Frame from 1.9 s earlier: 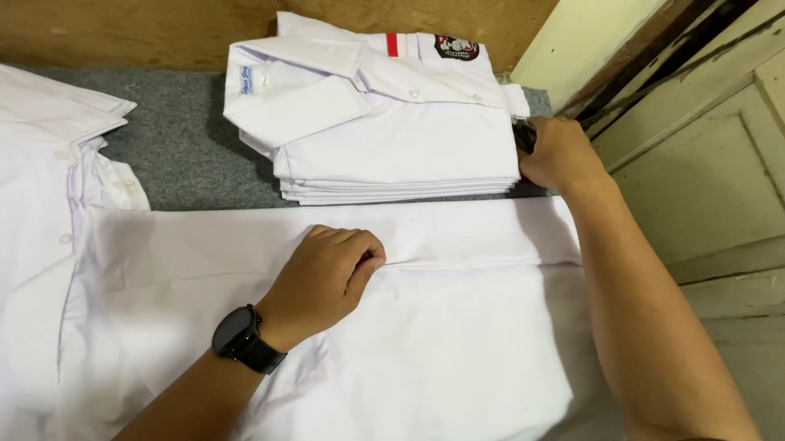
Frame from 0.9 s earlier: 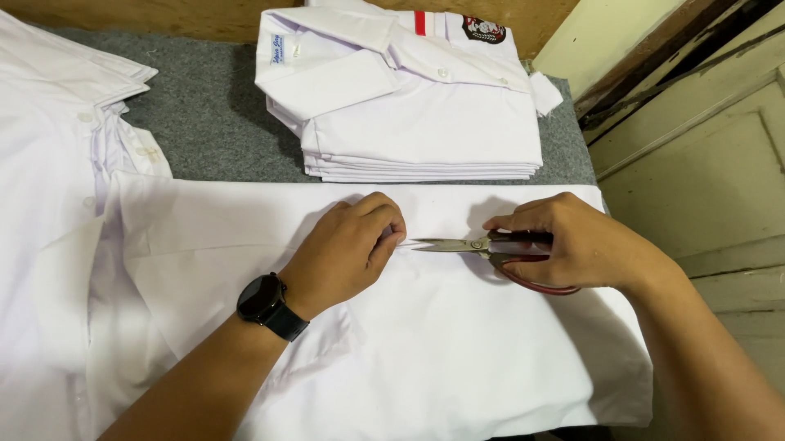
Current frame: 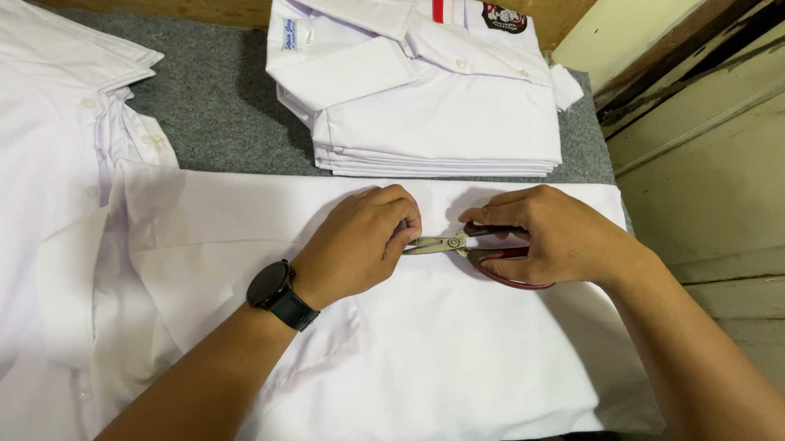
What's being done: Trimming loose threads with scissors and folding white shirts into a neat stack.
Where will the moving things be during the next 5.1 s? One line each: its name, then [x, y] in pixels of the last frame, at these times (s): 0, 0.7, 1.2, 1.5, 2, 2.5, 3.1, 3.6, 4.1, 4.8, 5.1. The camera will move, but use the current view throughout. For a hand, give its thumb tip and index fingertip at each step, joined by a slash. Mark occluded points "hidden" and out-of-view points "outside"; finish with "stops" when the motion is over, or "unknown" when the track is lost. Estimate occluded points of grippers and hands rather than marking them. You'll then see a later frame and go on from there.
red-handled scissors: [471, 245] [460, 245] [455, 250] [532, 233] [589, 156] [576, 158] [575, 171] [575, 171] [575, 171] [576, 171] [583, 147]
left hand: [409, 228]/[410, 238] [411, 228]/[411, 238] [413, 224]/[415, 232] [403, 202]/[401, 213] [404, 220]/[405, 230] [405, 216]/[407, 224] [411, 212]/[412, 221] [438, 274]/[432, 245] [384, 254]/[426, 244] [424, 276]/[428, 208] [421, 278]/[425, 208]
right hand: [486, 267]/[465, 222] [474, 268]/[456, 220] [470, 272]/[448, 222] [548, 259]/[529, 215] [586, 165]/[599, 149] [566, 169]/[593, 154] [418, 232]/[414, 231] [724, 166]/[704, 199] [607, 249]/[591, 235] [558, 212]/[603, 141] [565, 189]/[607, 120]

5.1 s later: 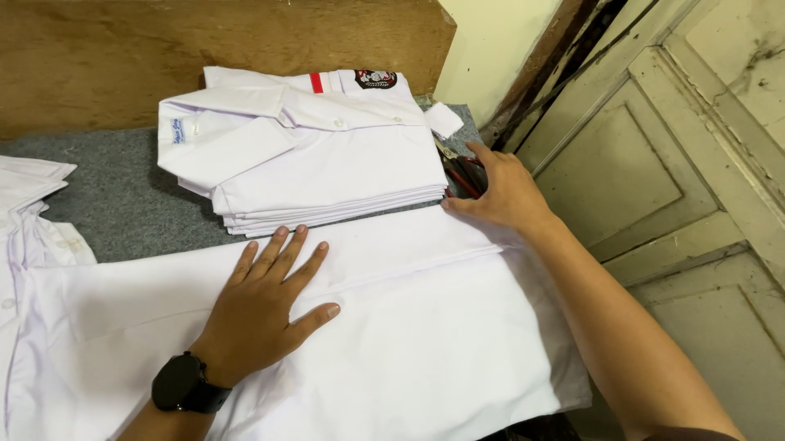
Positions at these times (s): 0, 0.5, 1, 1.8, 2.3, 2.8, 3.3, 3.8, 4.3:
left hand: [334, 310]/[325, 247] [333, 309]/[324, 245] [334, 308]/[326, 243] [335, 308]/[327, 244] [332, 303]/[325, 244] [305, 286]/[301, 243] [203, 325]/[96, 276] [170, 354]/[139, 300] [237, 428]/[170, 326]
right hand: [446, 205]/[469, 142] [506, 167]/[522, 186] [507, 257]/[501, 240] [426, 261]/[437, 206] [468, 225]/[507, 191] [346, 302]/[344, 249] [226, 336]/[217, 257] [229, 314]/[222, 256] [213, 395]/[176, 300]

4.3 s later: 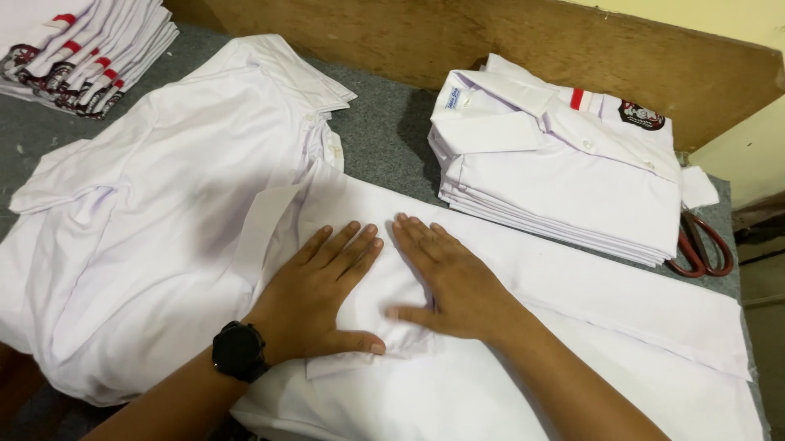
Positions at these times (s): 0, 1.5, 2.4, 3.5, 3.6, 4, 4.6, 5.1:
left hand: [386, 352]/[379, 246] [396, 274]/[362, 204] [389, 278]/[357, 205] [383, 228]/[391, 222] [395, 226]/[412, 213] [389, 226]/[411, 198] [394, 239]/[336, 174] [384, 238]/[328, 165]
right hand: [385, 316]/[391, 229] [379, 242]/[381, 242] [370, 244]/[370, 234] [471, 389]/[485, 333] [397, 376]/[388, 334] [386, 370]/[381, 351] [384, 259]/[422, 212] [585, 299]/[625, 259]

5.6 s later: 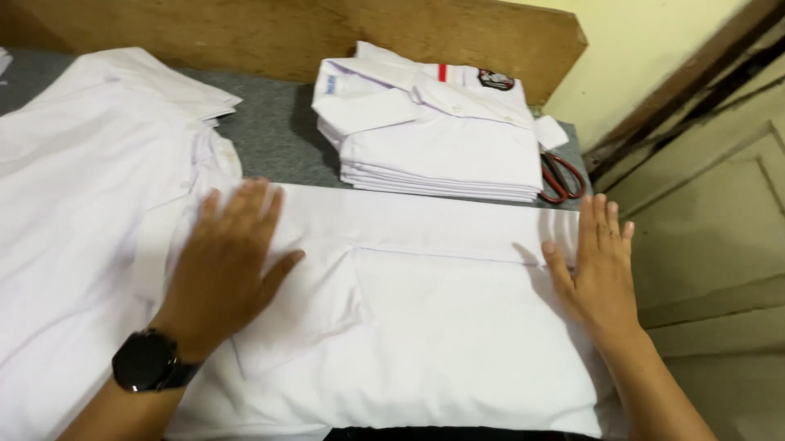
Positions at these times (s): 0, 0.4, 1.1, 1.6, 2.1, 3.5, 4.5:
white uniform shirt: [392, 312] [392, 312] [392, 312] [392, 312] [382, 309] [382, 293] [394, 301]
left hand: [301, 252]/[278, 191] [234, 366]/[262, 307] [228, 350]/[259, 318] [246, 363]/[258, 314] [229, 357]/[251, 315] [235, 201]/[217, 180] [296, 257]/[263, 209]
right hand: [549, 246]/[588, 200] [360, 308]/[335, 296] [369, 283]/[331, 283] [238, 265]/[238, 271] outside [330, 218]/[358, 254] [330, 252]/[355, 206]

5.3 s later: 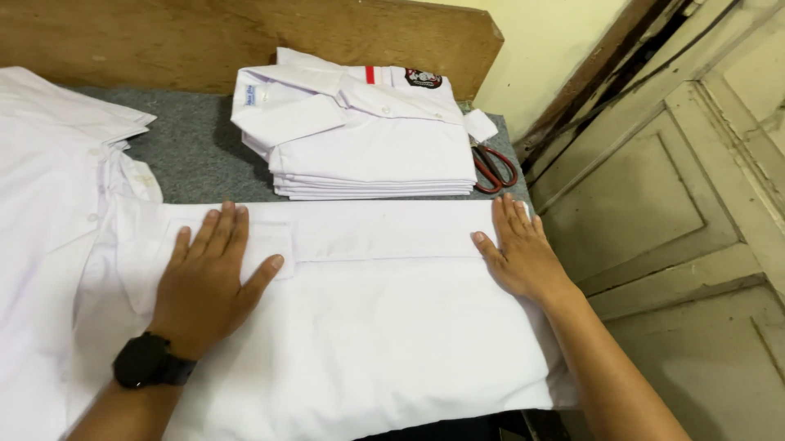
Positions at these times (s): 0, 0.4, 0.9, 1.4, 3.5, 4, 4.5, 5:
white uniform shirt: [331, 312] [331, 312] [341, 320] [342, 322] [321, 318] [321, 318] [321, 318] [342, 326]
left hand: [275, 263]/[241, 211] [179, 238]/[168, 204] [129, 202]/[117, 209] [113, 219]/[105, 205] [170, 172]/[151, 143] [277, 278]/[251, 220] outside outside
right hand: [476, 234]/[497, 199] [442, 250]/[464, 204] [315, 278]/[328, 226] [313, 280]/[327, 226] [343, 264]/[355, 214] [517, 233]/[541, 214] [579, 375]/[606, 344] [571, 388]/[591, 352]

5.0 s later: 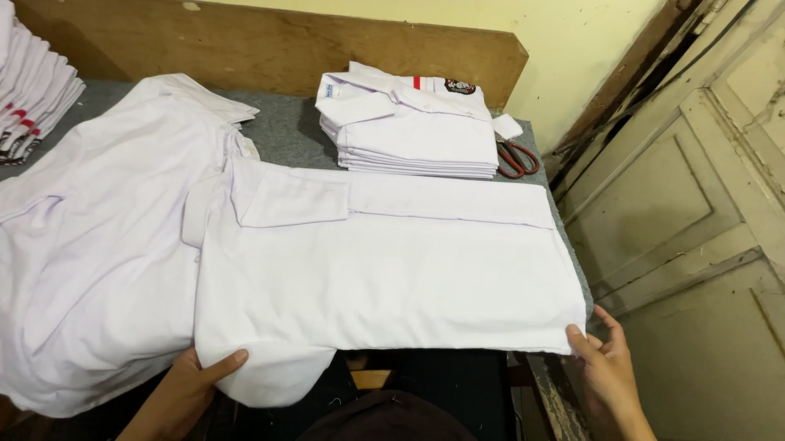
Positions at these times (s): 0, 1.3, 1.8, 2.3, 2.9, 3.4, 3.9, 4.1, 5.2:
white uniform shirt: [380, 266] [376, 224] [374, 225] [374, 232] [371, 230] [368, 233] [374, 229] [373, 227] [375, 233]
left hand: [245, 351]/[249, 333] [227, 236]/[216, 262] [212, 229]/[215, 244] [226, 234]/[209, 236] [312, 228]/[301, 213] [369, 252]/[360, 240] [337, 222]/[318, 203] [215, 248]/[197, 238] [280, 239]/[274, 235]
right hand: [570, 331]/[594, 310] [558, 243]/[558, 259] [561, 241]/[559, 263] [561, 242]/[565, 279] [564, 236]/[572, 249] [573, 238]/[569, 257] [573, 242]/[576, 261] [593, 262]/[597, 291] [562, 250]/[568, 230]

